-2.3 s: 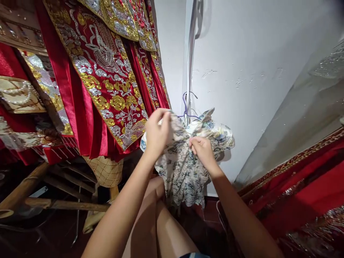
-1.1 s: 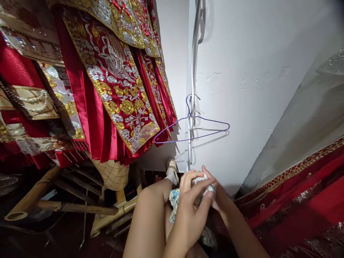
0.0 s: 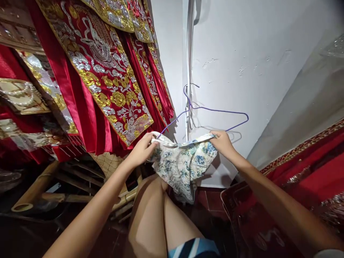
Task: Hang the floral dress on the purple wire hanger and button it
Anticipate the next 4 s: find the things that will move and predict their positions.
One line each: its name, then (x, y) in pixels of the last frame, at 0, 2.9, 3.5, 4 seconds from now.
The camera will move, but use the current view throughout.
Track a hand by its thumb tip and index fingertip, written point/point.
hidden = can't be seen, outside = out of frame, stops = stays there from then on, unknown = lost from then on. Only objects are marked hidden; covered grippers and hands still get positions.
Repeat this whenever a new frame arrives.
white floral dress: (184, 163) (189, 159) (191, 152) (191, 158)
purple wire hanger: (196, 120) (198, 112) (186, 120) (186, 120)
right hand: (210, 140)/(211, 143) (213, 133)/(219, 113) (193, 176)/(195, 173) (197, 172)/(197, 184)

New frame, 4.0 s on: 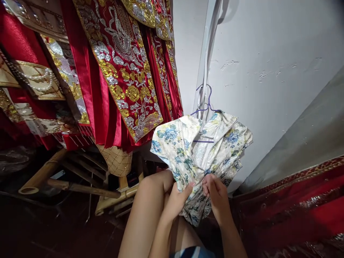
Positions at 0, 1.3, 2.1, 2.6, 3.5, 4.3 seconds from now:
white floral dress: (200, 161) (200, 155) (192, 149) (211, 165) (207, 180) (199, 162)
left hand: (194, 181)/(195, 175) (196, 181)/(197, 187) (155, 117)/(157, 120) (178, 153)/(177, 156) (192, 176)/(187, 181) (161, 132)/(164, 131)
right hand: (206, 176)/(204, 189) (208, 124)/(207, 127) (198, 158)/(201, 164) (211, 182)/(212, 191) (212, 151)/(208, 149) (228, 141)/(229, 147)

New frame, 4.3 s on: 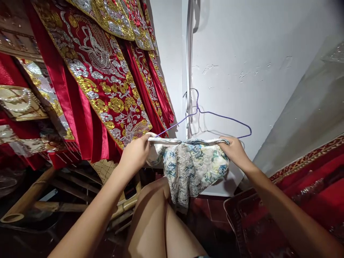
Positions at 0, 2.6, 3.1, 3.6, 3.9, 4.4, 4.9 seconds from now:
white floral dress: (191, 166) hidden (176, 156) (182, 163) (183, 162) (187, 161) (194, 167)
purple wire hanger: (200, 124) hidden hidden (185, 123) stops

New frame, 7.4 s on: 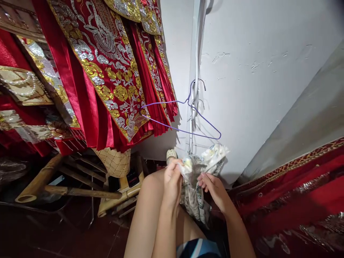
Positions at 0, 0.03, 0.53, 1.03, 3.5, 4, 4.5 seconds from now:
white floral dress: (198, 176) (199, 179) (199, 203) (186, 169) (201, 152) (170, 196) (183, 150)
purple wire hanger: (184, 117) (184, 117) (184, 117) (184, 117) (189, 101) (151, 136) (205, 107)
left hand: (183, 165)/(183, 167) (189, 167)/(190, 170) (195, 172)/(200, 171) (161, 170)/(156, 174) (160, 113)/(164, 117) (156, 115)/(163, 133) unknown
right hand: (201, 174)/(199, 184) (203, 172)/(199, 181) (202, 190)/(197, 184) (199, 130)/(197, 125) (255, 110)/(248, 115) (211, 171)/(197, 132) (219, 141)/(226, 117)

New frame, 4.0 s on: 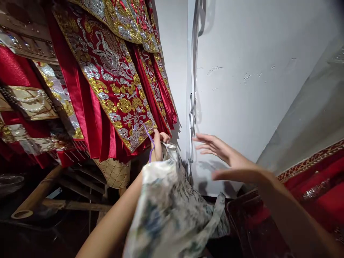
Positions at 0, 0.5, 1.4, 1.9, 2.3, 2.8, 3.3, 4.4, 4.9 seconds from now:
white floral dress: (172, 208) (183, 158) (184, 160) (182, 157) (183, 159) (184, 160) (195, 158) (192, 155) (199, 156)
purple wire hanger: (152, 147) (203, 119) (190, 121) (199, 123) stops
right hand: (212, 180)/(197, 141) (219, 149)/(224, 126) (213, 141)/(217, 118) (198, 187)/(196, 177) (199, 178)/(198, 182) (203, 179)/(203, 184) (209, 183)/(209, 188) (205, 123)/(206, 127) (201, 136)/(199, 140)

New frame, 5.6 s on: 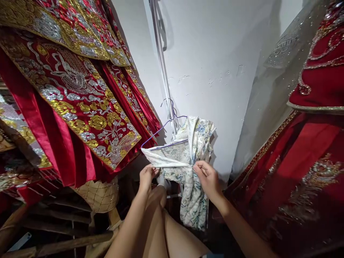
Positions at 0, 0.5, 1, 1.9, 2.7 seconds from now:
white floral dress: (189, 163) (192, 208) (192, 198) (189, 183) (169, 163)
left hand: (156, 163)/(153, 168) (184, 170)/(186, 174) (182, 180)/(188, 165) (155, 181)/(155, 177) (136, 138)/(140, 134)
right hand: (194, 167)/(193, 171) (193, 180)/(192, 189) unknown

